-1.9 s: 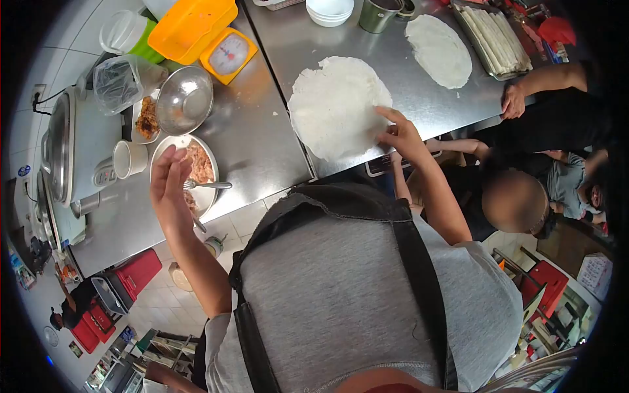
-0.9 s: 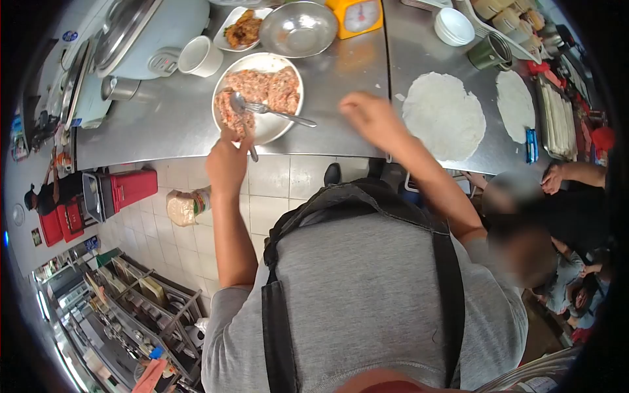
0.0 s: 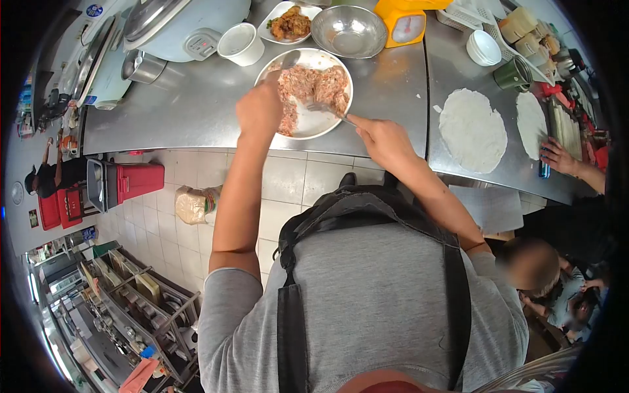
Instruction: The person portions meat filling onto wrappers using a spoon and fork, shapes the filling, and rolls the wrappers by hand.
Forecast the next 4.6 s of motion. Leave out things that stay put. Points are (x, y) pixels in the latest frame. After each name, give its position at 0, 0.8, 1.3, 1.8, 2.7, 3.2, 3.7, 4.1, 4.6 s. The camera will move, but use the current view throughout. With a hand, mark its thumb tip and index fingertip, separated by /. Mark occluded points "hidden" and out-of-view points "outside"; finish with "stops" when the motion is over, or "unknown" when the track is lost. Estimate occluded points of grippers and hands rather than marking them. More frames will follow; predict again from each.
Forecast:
metal spoon: (283, 67) (260, 98) (294, 107) (274, 91) (284, 72) (273, 98) (285, 102) (293, 90) (295, 105)
metal fork: (332, 111) (320, 95) (330, 100) (331, 97) (332, 79) (337, 88) (305, 79) (340, 77) (346, 88)
portion of minced meat filling: (310, 86) (295, 89) (299, 91) (297, 96) (306, 95) (300, 101) (303, 108) (304, 109) (304, 116)
left hand: (270, 91)/(275, 76) (246, 120)/(253, 105) (286, 138)/(288, 117) (263, 101)/(270, 92) (267, 92)/(275, 79) (260, 123)/(267, 111) (271, 120)/(276, 109) (281, 108)/(291, 95) (276, 126)/(286, 114)
right hand: (361, 130)/(351, 118) (347, 113)/(328, 99) (366, 118)/(350, 100) (357, 118)/(337, 99) (361, 104)/(347, 86) (369, 109)/(352, 90) (339, 97)/(319, 80) (371, 97)/(355, 81) (379, 112)/(362, 94)

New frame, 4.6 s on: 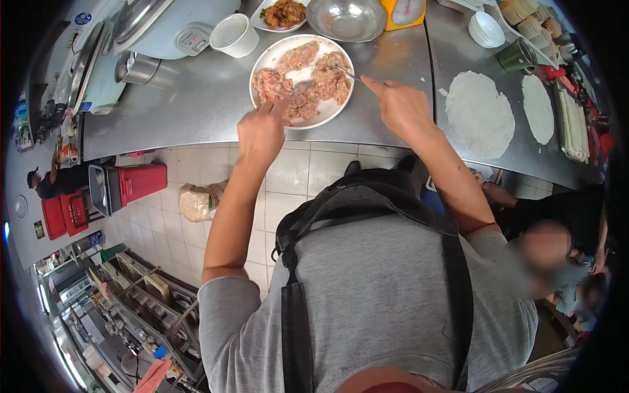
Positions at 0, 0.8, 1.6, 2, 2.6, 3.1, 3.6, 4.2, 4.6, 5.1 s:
metal spoon: (294, 93) (285, 109) (302, 118) (295, 122) outside outside outside outside outside outside
metal fork: (347, 73) (349, 97) (344, 104) (362, 100) (460, 113) (505, 116) (504, 97) (503, 94) outside outside
portion of minced meat filling: (304, 104) (303, 112) (319, 117) (318, 104) outside outside stops
left hand: (275, 117)/(285, 104) (271, 135)/(277, 118) (284, 142)/(288, 131) (286, 129)/(295, 120) outside outside outside outside outside outside
right hand: (383, 96)/(364, 78) (387, 117)/(372, 103) (356, 124)/(347, 117) (370, 123)/(362, 114) (461, 138)/(455, 128) (501, 141)/(500, 131) (502, 123)/(501, 114) (500, 121)/(500, 113) (519, 37)/(512, 16) outside

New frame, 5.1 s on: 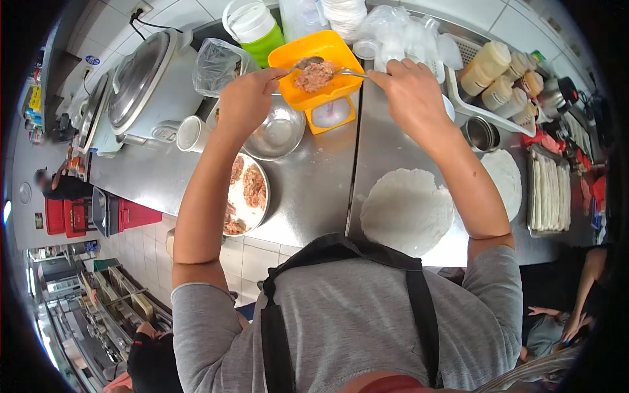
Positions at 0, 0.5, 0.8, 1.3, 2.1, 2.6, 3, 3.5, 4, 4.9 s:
metal spoon: (297, 67) (294, 80) (286, 71) (299, 78) (302, 75) (299, 75) (301, 75) (389, 214) (296, 57) (296, 54)
metal fork: (354, 73) (348, 60) (357, 66) (359, 62) (351, 69) (355, 56) (382, 61) (427, 237) (427, 133) (349, 71)
portion of minced meat filling: (316, 77) (316, 76) (319, 75) (324, 67) (324, 76) (326, 64) (337, 60) (404, 222) stops
left hand: (272, 84)/(283, 73) (283, 97)/(286, 96) (276, 85)/(276, 84) (279, 86)/(277, 82) (283, 89)/(286, 82) (282, 79)/(287, 79) (277, 86)/(287, 78) (371, 218)/(381, 209) (281, 71)/(284, 63) (274, 64)/(276, 58)
right hand: (396, 90)/(376, 74) (387, 65)/(379, 60) (399, 72)/(390, 68) (402, 69)/(386, 61) (398, 78)/(380, 68) (407, 66)/(384, 54) (449, 84)/(419, 61) (453, 250)/(445, 239) (444, 169)/(438, 155) (361, 99)/(352, 89)

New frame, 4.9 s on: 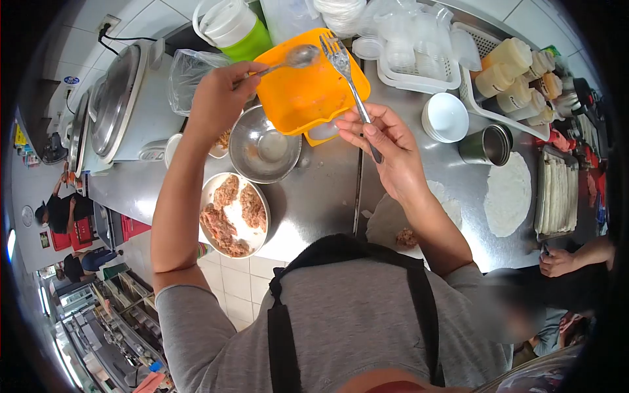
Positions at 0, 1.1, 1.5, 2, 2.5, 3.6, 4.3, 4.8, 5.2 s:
metal spoon: (283, 63) (396, 243) (407, 247) (405, 255) (412, 249) (425, 245) (411, 241) (395, 254) (396, 250)
metal fork: (351, 86) (456, 244) (427, 263) (443, 259) (441, 253) (442, 256) (437, 257) (430, 259) (421, 260)
portion of minced meat filling: (406, 238) (406, 238) (417, 240) (419, 241) (419, 236) (425, 240) (424, 239) (423, 243) (420, 242)
left hand: (257, 79)/(259, 69) (369, 253)/(385, 248) (384, 253)/(397, 248) (383, 265)/(396, 260) (393, 259)/(405, 252) (400, 260)/(416, 252) (386, 257)/(403, 252) (364, 270)/(382, 262) (368, 265)/(385, 257)
right hand: (368, 124)/(355, 109) (452, 269)/(456, 261) (436, 280)/(436, 273) (451, 276)/(452, 267) (451, 269)/(452, 261) (452, 270)/(452, 263) (448, 270)/(448, 263) (439, 272)/(439, 265) (438, 270)/(436, 264)

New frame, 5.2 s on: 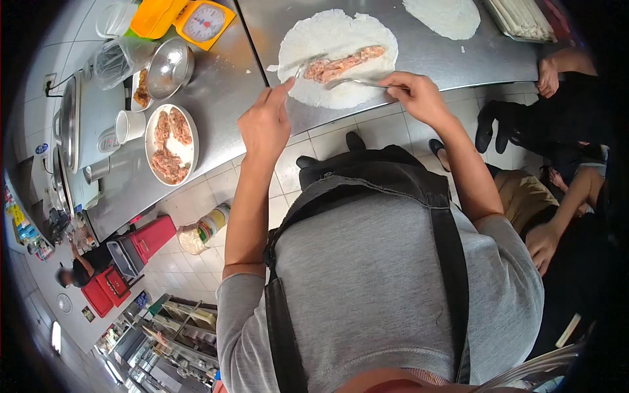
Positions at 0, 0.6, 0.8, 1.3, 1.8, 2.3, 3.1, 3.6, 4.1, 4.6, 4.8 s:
metal spoon: (300, 70) (302, 80) (301, 85) (290, 78) (280, 79) (328, 74) (352, 60) (346, 67) (329, 51) (307, 75) (304, 82)
metal fork: (359, 83) (363, 77) (364, 75) (344, 85) (344, 87) (373, 71) (408, 55) (386, 67) (396, 69) (372, 76) (363, 72)
left hand: (280, 102)/(292, 83) (280, 113)/(295, 91) (280, 114)/(293, 94) (278, 109)/(285, 89) (269, 116)/(275, 94) (310, 101)/(320, 79) (331, 82)/(345, 64) (323, 98)/(336, 75) (312, 83)/(326, 62) (290, 99)/(303, 76) (285, 106)/(294, 87)
right hand: (390, 87)/(382, 80) (392, 85)/(383, 79) (390, 84)/(380, 77) (373, 89)/(365, 83) (373, 91)/(364, 86) (394, 81)/(387, 74) (434, 66)/(429, 59) (411, 79)/(405, 71) (426, 79)/(420, 73) (398, 85)/(391, 77) (387, 81)/(380, 72)

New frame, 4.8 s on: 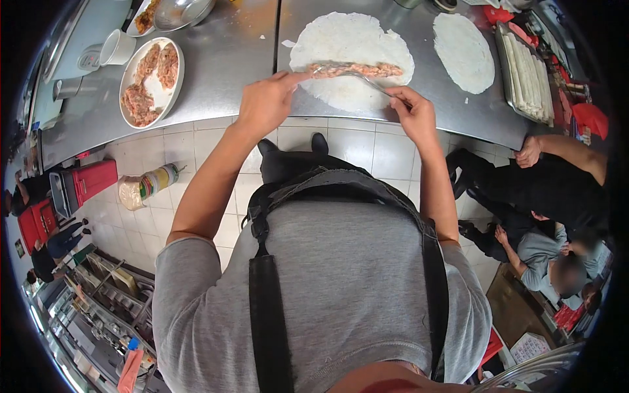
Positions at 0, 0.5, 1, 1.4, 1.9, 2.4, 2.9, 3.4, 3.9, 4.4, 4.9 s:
metal spoon: (316, 70) (296, 73) (200, 68) (141, 102) (148, 100) stops
metal fork: (374, 84) (352, 81) (299, 65) (157, 93) (161, 91) stops
portion of minced meat filling: (354, 70) (352, 70) (353, 70) (353, 70) (353, 70) (350, 72) (341, 73) (352, 74) (342, 74) (341, 72) (350, 73)
left hand: (289, 85)/(306, 70) (269, 100)/(285, 81) (193, 102)/(190, 84) (142, 122)/(139, 109) (219, 71)/(214, 51) (388, 84)/(395, 70) (398, 84)/(406, 66) (377, 81)/(381, 64) (401, 79)/(406, 70) (398, 81)/(405, 75) (381, 78)/(386, 64)
right hand: (391, 101)/(389, 90) (375, 98)/(371, 89) (329, 97)/(315, 75) (169, 109)/(166, 96) (347, 80)/(331, 61) (413, 71)/(416, 68) (408, 83)/(411, 67) stops

